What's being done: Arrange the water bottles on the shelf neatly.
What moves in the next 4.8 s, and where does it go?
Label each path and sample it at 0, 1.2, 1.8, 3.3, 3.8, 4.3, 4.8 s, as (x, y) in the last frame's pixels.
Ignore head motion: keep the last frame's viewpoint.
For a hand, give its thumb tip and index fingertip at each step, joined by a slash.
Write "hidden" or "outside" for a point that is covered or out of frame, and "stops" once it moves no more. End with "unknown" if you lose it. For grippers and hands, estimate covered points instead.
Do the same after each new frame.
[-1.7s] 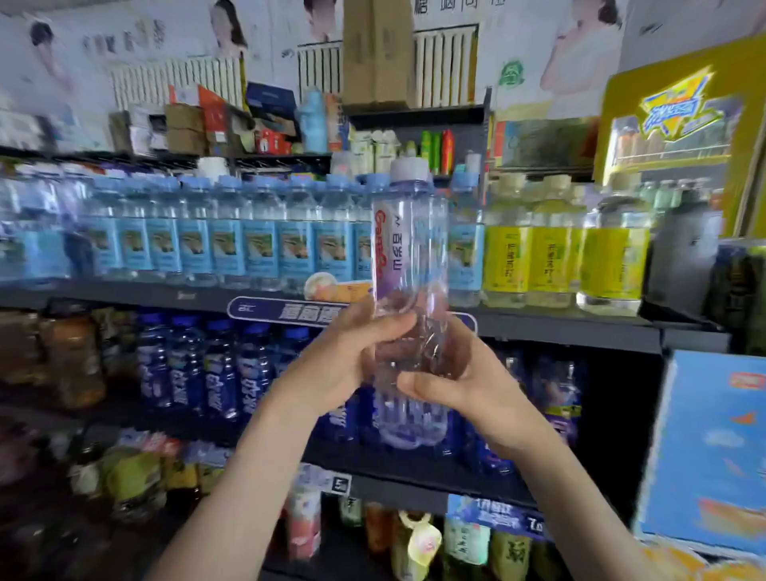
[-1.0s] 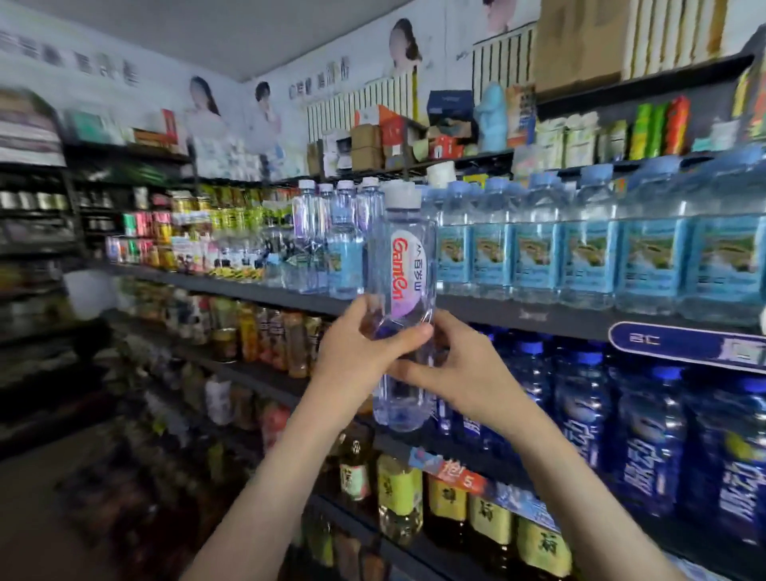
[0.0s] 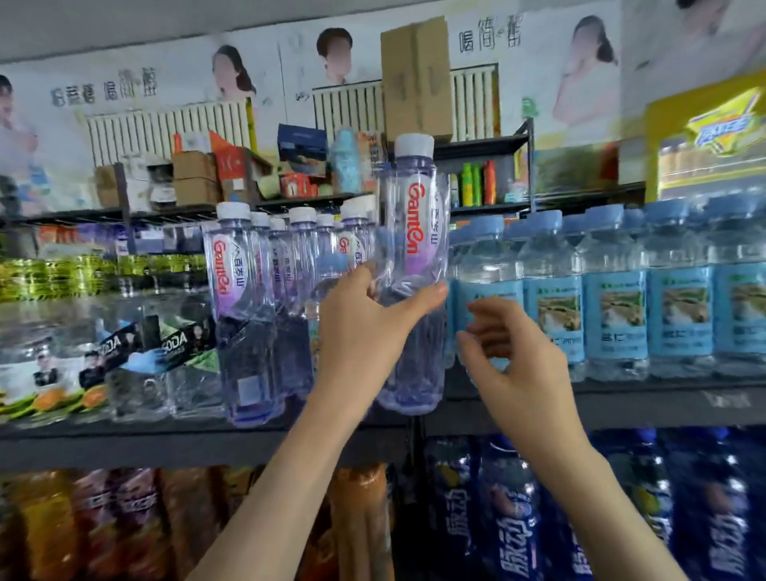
clear Ganten water bottle: (413, 276) (284, 318) (306, 309) (306, 316) stops
blue-label water bottle: (326, 294) (428, 293) (400, 313) outside (438, 307) (437, 307) (446, 298)
left hand: (442, 284)/(407, 285) (296, 324)/(248, 298) (321, 320)/(271, 323) outside (495, 354)/(436, 320) (453, 345)/(430, 322) (483, 370)/(423, 312)
right hand: (457, 333)/(464, 309) (377, 327)/(413, 306) (352, 346)/(378, 328) outside (560, 379)/(542, 342) (512, 381)/(510, 360) (551, 404)/(548, 378)

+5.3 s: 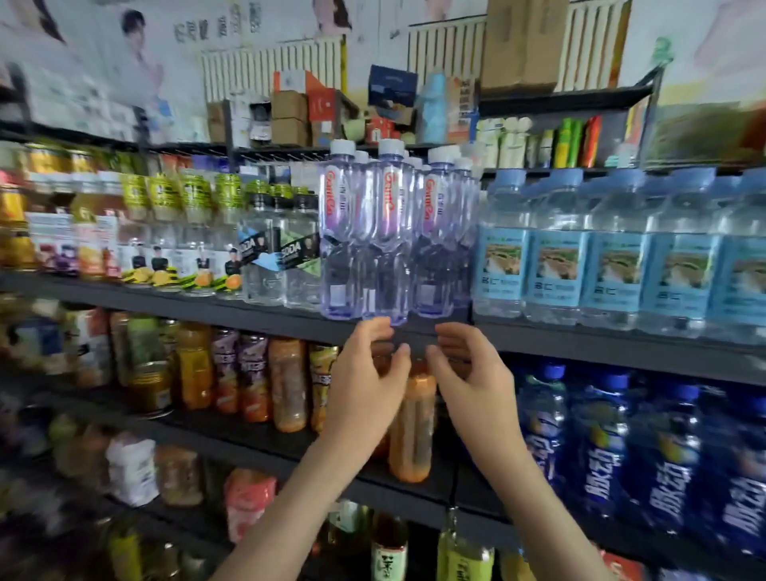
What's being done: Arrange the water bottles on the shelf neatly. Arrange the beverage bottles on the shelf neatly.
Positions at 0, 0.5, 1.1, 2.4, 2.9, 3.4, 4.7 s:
orange jasmine tea bottle with white cap: (413, 422) (413, 422) (413, 422) (294, 429) (168, 432) (150, 420) (5, 417)
left hand: (405, 344)/(394, 318) (213, 301)/(198, 274) (218, 334)/(223, 314) (279, 439)/(275, 417) (164, 428)/(160, 419) (143, 416)/(140, 416) (10, 408)/(9, 407)
right hand: (427, 345)/(432, 325) (284, 310)/(309, 278) (273, 340)/(299, 321) (263, 463)/(281, 442) (147, 441)/(183, 423) (198, 418)/(217, 410) (74, 405)/(97, 391)

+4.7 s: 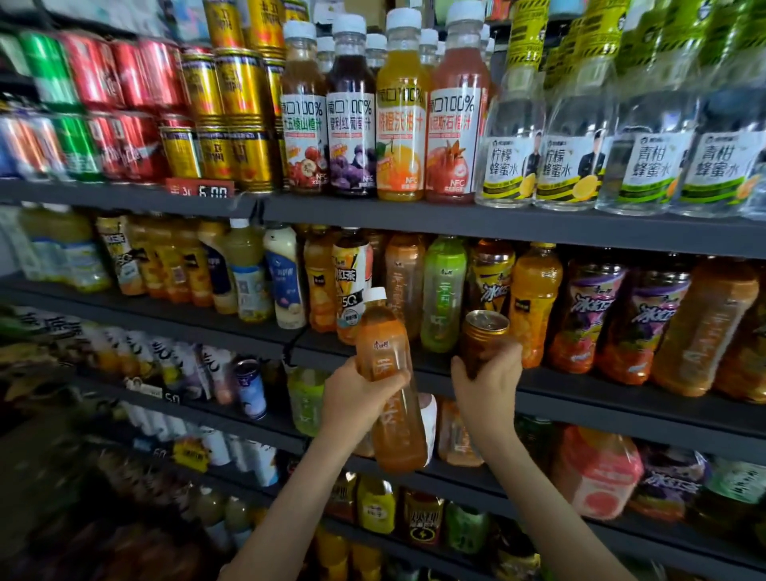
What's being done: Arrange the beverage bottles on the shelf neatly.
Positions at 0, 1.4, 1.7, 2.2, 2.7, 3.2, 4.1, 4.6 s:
orange jasmine tea bottle with white cap: (389, 381) (271, 318) (317, 300) (359, 284) (344, 294) stops
iced tea bottle with yellow and white label: (352, 287) (362, 298) (385, 304) (408, 311) (407, 309) (650, 408) outside outside
left hand: (407, 370)/(393, 369) (279, 321)/(270, 310) (328, 309)/(312, 292) (368, 290)/(343, 278) (361, 301)/(346, 286) (584, 387)/(592, 388) outside outside
right hand: (457, 364)/(486, 346) (330, 306)/(361, 297) (347, 315)/(376, 302) (373, 322)/(398, 307) (366, 326)/(389, 310) (585, 416)/(619, 405) outside outside

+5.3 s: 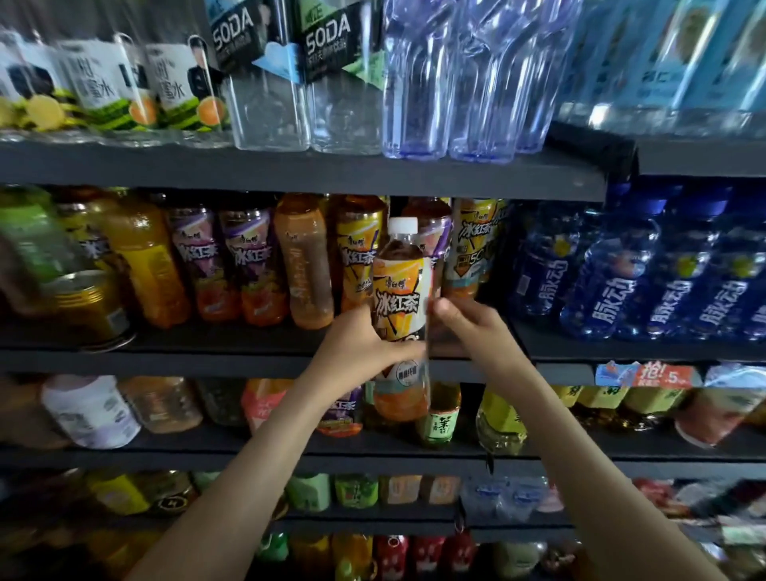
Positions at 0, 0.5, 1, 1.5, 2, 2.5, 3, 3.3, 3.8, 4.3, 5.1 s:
iced tea bottle with yellow and white label: (401, 319) (365, 304) (417, 274) (430, 264) (426, 259) stops
iced tea bottle with purple label and cap: (433, 246) (425, 269) (505, 288) (494, 296) (398, 320) (377, 319) (408, 320) (356, 296) (324, 278) (339, 283) (331, 288)
orange jasmine tea bottle with white cap: (305, 261) (305, 261) (305, 261) (305, 261) (305, 261) (300, 255) (316, 266) (240, 286) (223, 286) (243, 290) (220, 314)
left hand: (427, 346)/(413, 318) (390, 323)/(363, 304) (439, 295)/(408, 269) (441, 293)/(406, 272) (300, 310)/(282, 294) (311, 277)/(285, 255) (328, 295)/(295, 274) (258, 314)/(227, 291) (238, 312)/(213, 290) (253, 311)/(239, 292) (233, 340)/(217, 317)
right hand: (429, 304)/(424, 308) (402, 284)/(432, 268) (478, 298)/(505, 283) (470, 313)/(495, 296) (371, 346)/(394, 327) (330, 332)/(363, 320) (361, 334)/(393, 324) (315, 309)/(349, 300) (283, 296)/(337, 277) (301, 295)/(339, 283) (289, 305)/(326, 289)

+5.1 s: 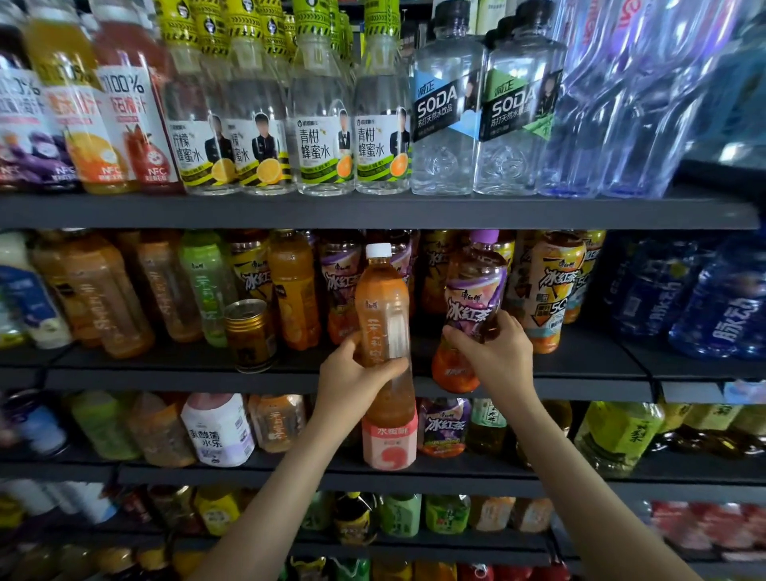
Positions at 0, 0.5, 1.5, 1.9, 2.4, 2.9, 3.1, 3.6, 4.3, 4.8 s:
iced tea bottle with purple label and cap: (470, 311) (545, 331) (660, 359) (663, 380) (423, 380) (193, 364) (154, 362) (92, 360) (191, 368) (168, 355)
orange jasmine tea bottle with white cap: (384, 335) (476, 334) (581, 354) (611, 387) (381, 382) (157, 376) (113, 377) (52, 377) (158, 381) (130, 371)
orange juice bottle with yellow cap: (294, 290) (294, 290) (294, 290) (294, 290) (294, 290) (294, 290) (294, 290) (264, 283) (203, 268) (271, 286)
left hand: (407, 358)/(389, 337) (500, 363)/(475, 335) (607, 381)/(579, 347) (659, 381)/(625, 374) (382, 387)/(414, 377) (120, 390)/(200, 374) (74, 395)/(162, 375) (12, 391)/(110, 367) (122, 396)/(210, 374) unknown
right hand: (446, 326)/(471, 312) (519, 346)/(540, 335) (626, 370)/(640, 361) (630, 397)/(642, 377) (403, 382)/(426, 372) (302, 327)/(288, 347) (279, 328)/(291, 324) (234, 334)/(258, 316) (313, 331)/(320, 332) (281, 318)/(320, 298)

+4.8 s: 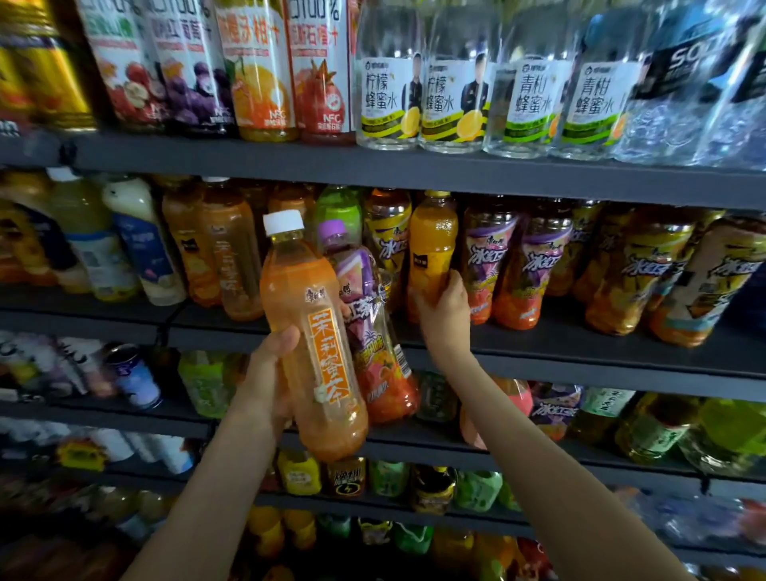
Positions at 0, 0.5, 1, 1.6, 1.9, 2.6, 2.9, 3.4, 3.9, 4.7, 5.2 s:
orange jasmine tea bottle with white cap: (232, 252) (232, 252) (232, 252) (232, 252) (232, 252) (232, 252) (232, 252) (232, 252) (232, 252) (242, 253) (251, 248)
iced tea bottle with purple label and cap: (400, 331) (362, 316) (472, 335) (527, 345) (518, 344) (433, 316) (447, 280) (431, 265) stops
orange jasmine tea bottle with white cap: (347, 344) (309, 332) (415, 343) (470, 351) (463, 347) (353, 320) (286, 309) (306, 323) (294, 334) (112, 312) (98, 301)
orange juice bottle with yellow cap: (432, 255) (434, 263) (597, 287) (593, 276) (596, 276) (596, 276) (596, 276) (596, 276) (596, 276) hidden hidden
right hand: (410, 289)/(445, 269) (412, 304)/(449, 280) (551, 325)/(591, 310) (562, 310)/(604, 288) (534, 315)/(571, 300) (431, 333)/(431, 326) (435, 301)/(446, 294) (416, 286)/(449, 271) (398, 302)/(427, 276) (223, 286)/(273, 256) (231, 283)/(273, 259)

